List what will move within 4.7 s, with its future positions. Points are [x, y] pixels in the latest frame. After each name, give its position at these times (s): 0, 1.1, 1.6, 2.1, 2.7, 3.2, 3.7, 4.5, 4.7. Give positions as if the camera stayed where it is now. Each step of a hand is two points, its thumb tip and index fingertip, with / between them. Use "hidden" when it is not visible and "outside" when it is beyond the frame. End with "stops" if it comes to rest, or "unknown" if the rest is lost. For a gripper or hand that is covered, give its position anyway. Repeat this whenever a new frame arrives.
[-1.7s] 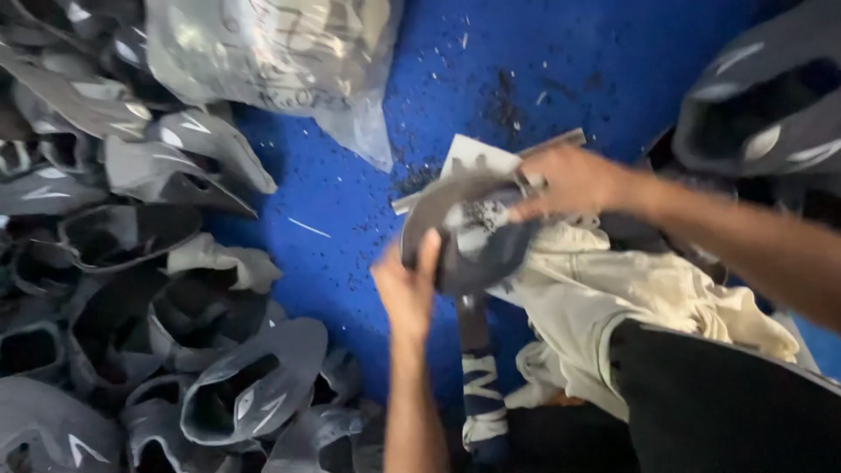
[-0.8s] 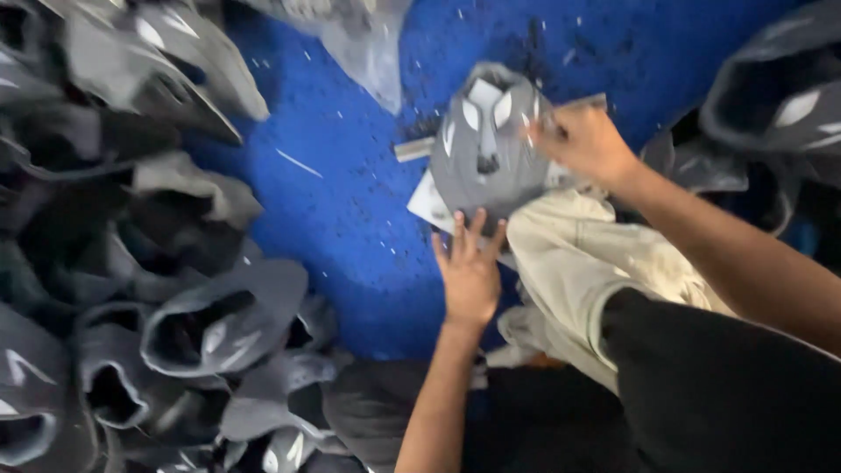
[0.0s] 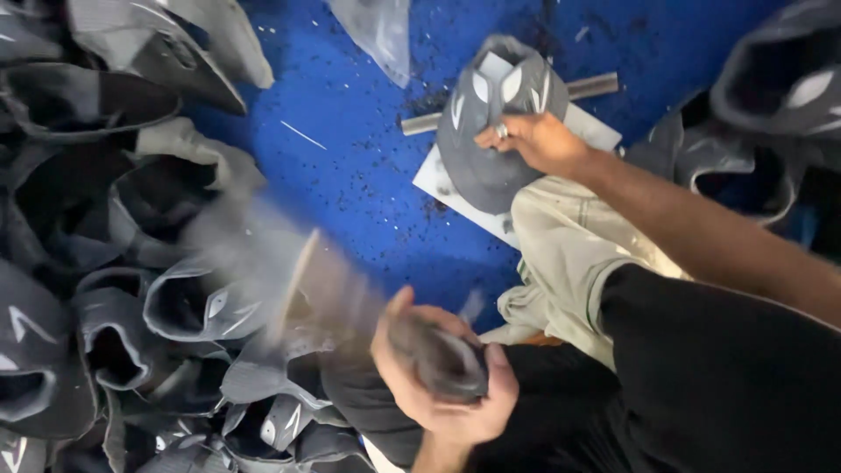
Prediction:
flat metal bar with taped handle: [355, 309] [453, 205] [465, 197] [472, 191] [465, 214] [437, 405] [449, 347] [466, 184] [461, 378]
small metal hole punch: [501, 131] [504, 85] [511, 74] [512, 66] [544, 12] [475, 116] [482, 116] [493, 60] [479, 93]
gray shoe upper with white markings: [499, 125] [508, 130] [508, 130] [508, 130] [508, 130] [508, 131] [511, 140] [509, 132] [504, 140]
left hand: [491, 334]/[409, 283] [496, 254]/[467, 247] [509, 242]/[475, 232] [504, 239]/[477, 228] [491, 262]/[462, 248] [475, 295]/[431, 298] [488, 256]/[457, 259] [491, 245]/[456, 235] [482, 241]/[445, 245]
right hand: [502, 141]/[497, 143] [494, 92]/[487, 96] [497, 82]/[495, 89] [502, 75]/[495, 74] [527, 21]/[528, 23] [473, 134]/[468, 136] [481, 127]/[473, 133] [481, 63]/[477, 69] [475, 100]/[472, 100]

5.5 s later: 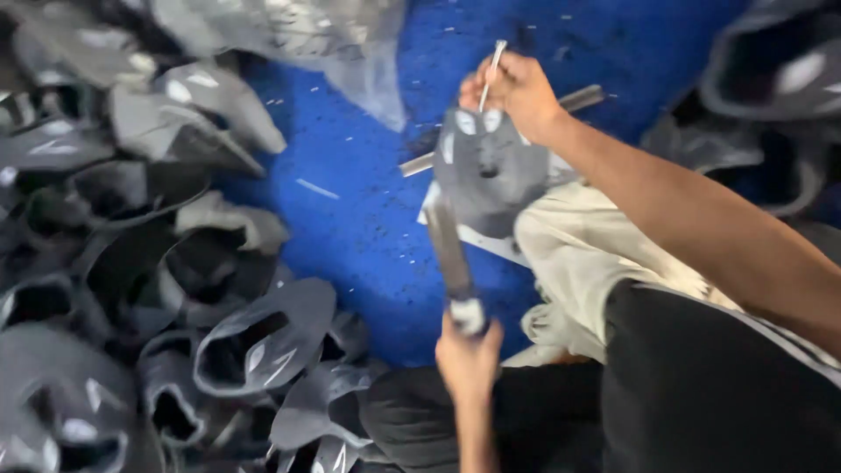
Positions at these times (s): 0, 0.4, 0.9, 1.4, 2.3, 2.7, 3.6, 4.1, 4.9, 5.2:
flat metal bar with taped handle: [456, 276] [506, 328] [506, 328] [506, 328] [506, 328] [487, 298] [445, 217] [443, 248] [461, 205] [466, 249]
small metal hole punch: [491, 75] [703, 108] [607, 141] [554, 164] [509, 140] [490, 130] [498, 92] [482, 152] [493, 102] [483, 134]
gray shoe upper with white markings: [778, 63] outside [655, 121] [483, 211] [492, 152] [492, 146] [489, 130] [483, 144] [498, 147] [495, 161]
left hand: [496, 320]/[467, 307] [432, 174]/[418, 178] [481, 258]/[431, 252] [447, 219]/[436, 207] [506, 246]/[509, 206] [520, 343]/[470, 317] [503, 264]/[479, 264] [501, 248]/[476, 242] [516, 251]/[486, 248] [507, 243]/[475, 240]
right hand: [476, 84]/[468, 86] [702, 112]/[684, 95] [602, 155]/[611, 120] [552, 196]/[519, 164] [555, 193]/[527, 165] [488, 143]/[485, 143] [488, 103]/[485, 111] [484, 151]/[472, 150] [489, 115]/[480, 118] [487, 138]/[479, 138]

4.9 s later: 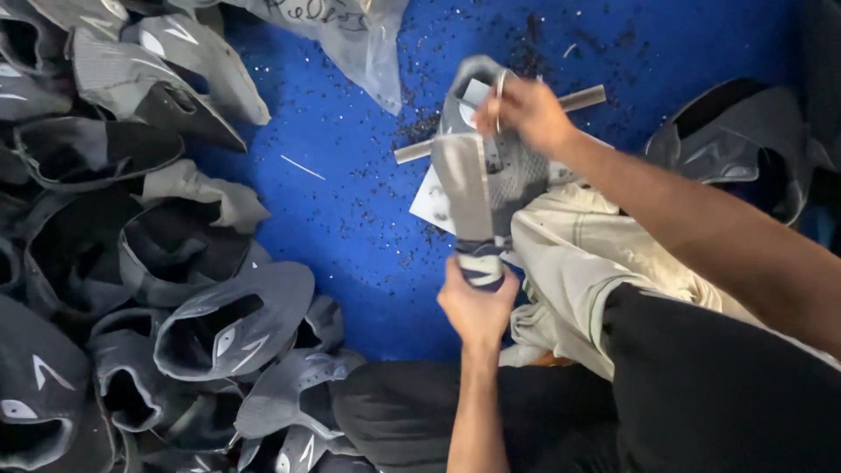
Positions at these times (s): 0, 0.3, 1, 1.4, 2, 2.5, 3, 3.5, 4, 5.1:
flat metal bar with taped handle: [470, 217] [472, 269] [451, 215] [383, 275] [390, 249] [396, 232] [416, 223] [443, 217] [396, 304] [487, 351]
small metal hole punch: [499, 99] [486, 131] [483, 92] [464, 140] [464, 126] [467, 104] [474, 88] [471, 99] [461, 113] [723, 220]
gray shoe upper with white markings: [736, 151] [736, 151] [736, 151] [736, 151] [736, 151] [736, 151] [736, 151] [736, 151] [736, 151] [746, 178]
left hand: [509, 260]/[478, 254] [501, 251]/[468, 244] [495, 255]/[465, 250] [467, 304]/[435, 303] [473, 285]/[441, 282] [476, 272]/[445, 271] [482, 267]/[456, 266] [492, 252]/[462, 250] [464, 241]/[439, 249] [334, 282]/[344, 247]
right hand: [493, 111]/[483, 113] [489, 136]/[481, 135] [481, 103]/[467, 100] [458, 132]/[455, 138] [458, 127]/[456, 134] [459, 110]/[456, 118] [462, 100]/[459, 105] [469, 113]/[452, 113] [467, 115]/[453, 114] [678, 238]/[748, 189]

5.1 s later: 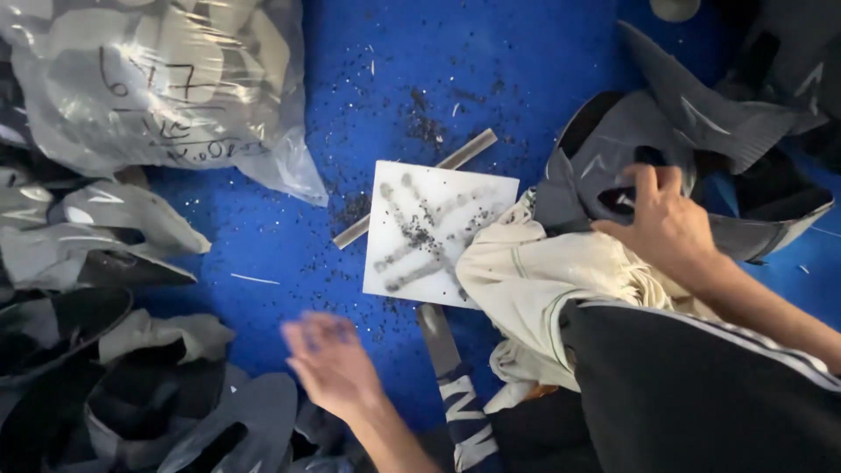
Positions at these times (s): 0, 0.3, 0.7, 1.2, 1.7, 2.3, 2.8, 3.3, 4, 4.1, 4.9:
flat metal bar with taped handle: [456, 388] [456, 388] [456, 388] [456, 388] [456, 388] [440, 356] outside [352, 325] [351, 294] [279, 372] [351, 428]
small metal hole punch: [626, 201] [566, 202] [482, 204] hidden hidden [411, 183] [414, 197] [395, 155] [402, 162] stops
gray shoe upper with white markings: [618, 164] [634, 136] [389, 279] [373, 174] [398, 202] [402, 193] [406, 194] [402, 199] [402, 199] [403, 198] [409, 198]
left hand: [289, 367]/[292, 330] [385, 359]/[397, 342] [361, 293]/[351, 282] [354, 223]/[355, 190] [445, 278]/[436, 247] [484, 393]/[438, 364] [430, 396]/[386, 401] [436, 339]/[410, 341] [437, 326]/[413, 328] [419, 334]/[382, 338] [416, 292]/[387, 301]
right hand: [595, 227]/[635, 168] [679, 148]/[682, 87] [478, 215]/[454, 199] [426, 133]/[380, 124] [486, 221]/[444, 208] [408, 191]/[404, 193] [419, 200]/[401, 204] [396, 163]/[393, 172] [398, 162]/[394, 170] [399, 166]/[392, 173] [407, 169]/[391, 172]

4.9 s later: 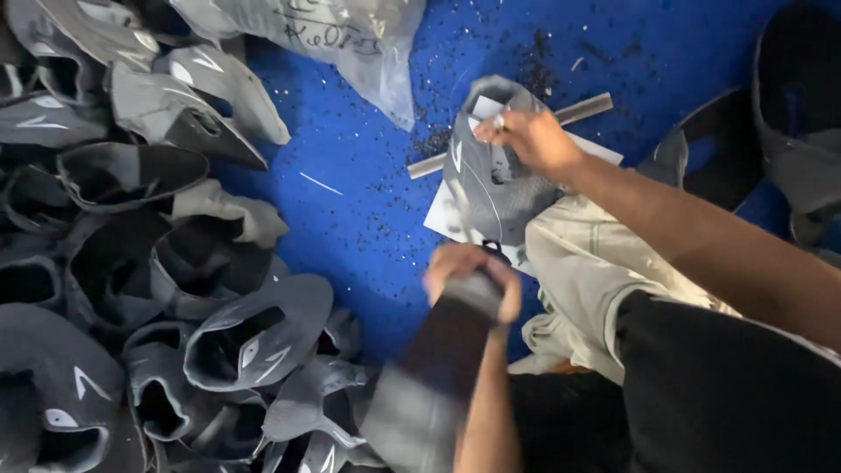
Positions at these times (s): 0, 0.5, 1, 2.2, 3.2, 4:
flat metal bar with taped handle: [436, 368] [372, 393] [434, 267] [453, 226] [453, 222] [459, 300]
small metal hole punch: [499, 124] [495, 103] [492, 109] [472, 151] [469, 156] [512, 87]
left hand: [500, 259]/[470, 259] [476, 302]/[421, 313] [489, 305]/[461, 302] [491, 273]/[467, 270] [486, 252]/[464, 255] [499, 338]/[465, 336]
right hand: [504, 135]/[486, 134] [492, 109]/[483, 110] [487, 109]/[484, 111] [478, 165]/[464, 158] [481, 157]/[461, 147] [499, 93]/[494, 98]

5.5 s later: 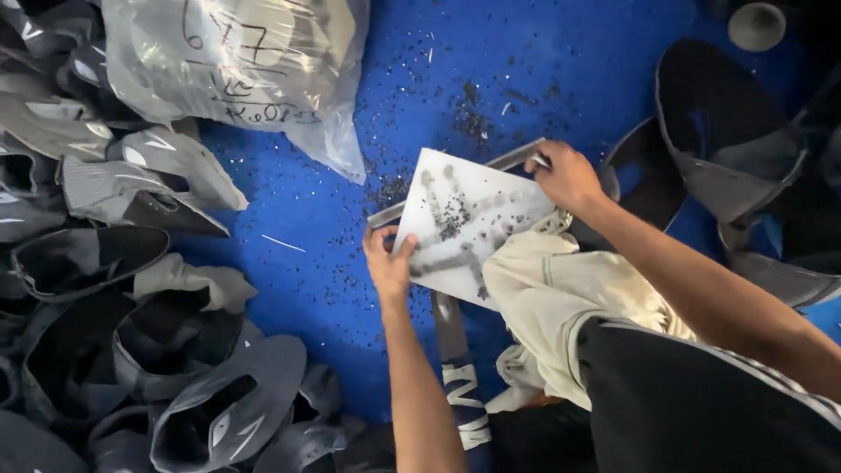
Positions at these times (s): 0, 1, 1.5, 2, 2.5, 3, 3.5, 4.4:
flat metal bar with taped handle: [457, 371] [457, 371] [457, 371] [457, 371] [457, 371] [442, 364] [293, 383] outside
small metal hole punch: [540, 160] [620, 173] [485, 146] [474, 167] [466, 184] [459, 199] [458, 206] [452, 197]
gray shoe upper with white markings: [725, 131] [610, 99] [437, 207] [455, 210] [453, 201] [456, 203] [455, 193] [453, 200]
white square cutting board: [473, 230] [476, 250] [470, 239] stops
left hand: [413, 239]/[395, 232] [447, 310]/[410, 280] [395, 227]/[373, 213] [450, 278]/[454, 239] [479, 291]/[473, 252] [497, 394]/[443, 365] [466, 398]/[379, 376] [454, 383]/[407, 391]
right hand: [546, 170]/[534, 165] [617, 181]/[616, 164] [467, 182]/[454, 128] [525, 202]/[473, 178] [514, 231]/[483, 214] [454, 204]/[453, 206] [459, 210]/[443, 211] [451, 202]/[451, 207]

